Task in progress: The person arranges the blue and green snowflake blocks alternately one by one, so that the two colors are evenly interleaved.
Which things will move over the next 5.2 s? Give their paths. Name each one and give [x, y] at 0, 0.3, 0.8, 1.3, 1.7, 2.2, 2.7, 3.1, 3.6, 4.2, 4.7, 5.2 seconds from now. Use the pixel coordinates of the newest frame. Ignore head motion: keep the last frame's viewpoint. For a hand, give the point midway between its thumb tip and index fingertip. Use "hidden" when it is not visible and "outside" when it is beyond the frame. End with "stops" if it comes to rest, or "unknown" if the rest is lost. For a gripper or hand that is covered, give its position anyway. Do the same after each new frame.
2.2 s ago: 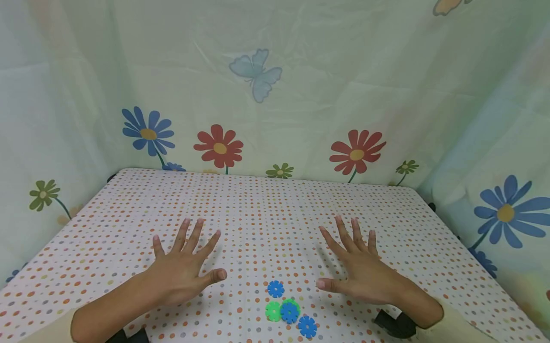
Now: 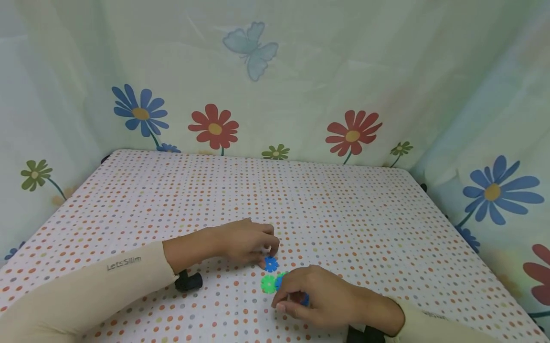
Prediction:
blue snowflake block: [271, 264] [271, 264] [253, 257] [238, 252] [238, 253] [236, 253] [235, 254] [233, 254] [229, 252] [226, 249] stops
left hand: [281, 263] [279, 262] [263, 256] [248, 254] [253, 255] [251, 256] [250, 255] [248, 256] [244, 256] [243, 250] stops
right hand: [288, 311] [283, 299] [283, 284] [278, 288] [278, 288] [278, 288] [280, 292] stops

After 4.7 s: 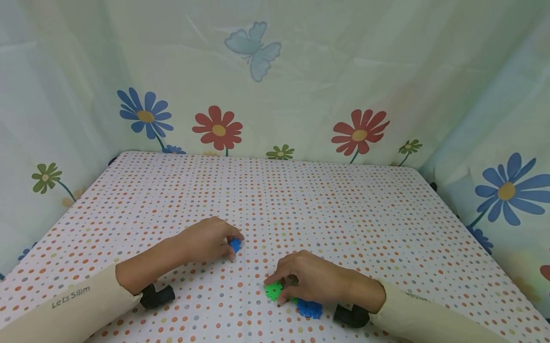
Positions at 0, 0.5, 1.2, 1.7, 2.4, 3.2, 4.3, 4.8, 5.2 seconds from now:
blue snowflake block: [235, 245] [233, 247] [229, 248] [229, 248] [235, 231] [231, 221] [235, 221] stops
green snowflake block: [273, 291] [275, 291] [275, 291] [273, 291] [269, 232] [254, 217] stops
left hand: [252, 248] [250, 250] [246, 249] [246, 254] [251, 235] [246, 225] stops
right hand: [281, 294] [283, 296] [284, 297] [282, 296] [280, 234] [266, 217] stops

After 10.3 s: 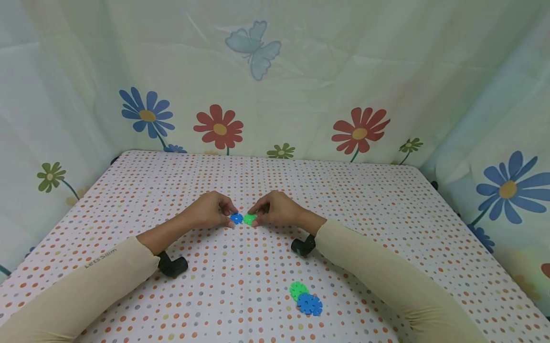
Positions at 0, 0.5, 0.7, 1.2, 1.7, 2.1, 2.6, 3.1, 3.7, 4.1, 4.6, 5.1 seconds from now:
left hand: [248, 220] [248, 220] [249, 219] [249, 218] [254, 218] [260, 217] [263, 219] stops
right hand: [262, 219] [263, 219] [263, 219] [266, 218] [296, 239] [317, 258] [322, 294] [320, 298] [321, 302] [321, 302] [317, 306] [315, 308]

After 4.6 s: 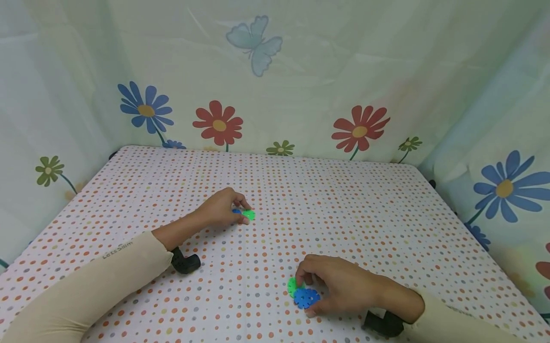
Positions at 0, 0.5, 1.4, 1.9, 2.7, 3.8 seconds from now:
blue snowflake block: [303, 298] [304, 300] [299, 283] [289, 265] [271, 224] [264, 215]
right hand: [315, 302] [313, 304] [310, 284] [301, 265] [283, 224] [275, 215]

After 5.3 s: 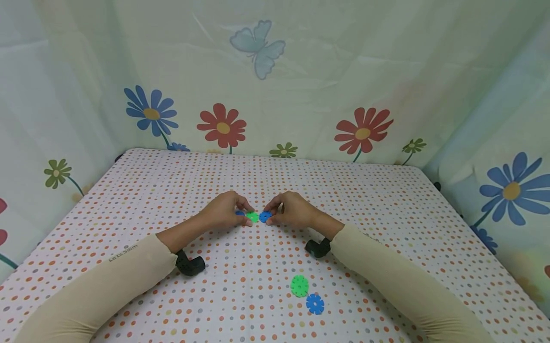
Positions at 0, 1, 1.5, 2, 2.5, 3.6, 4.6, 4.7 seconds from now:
right hand: [277, 217] [277, 217] [277, 217] [277, 217] [276, 217] [277, 215] [306, 270] [308, 274]

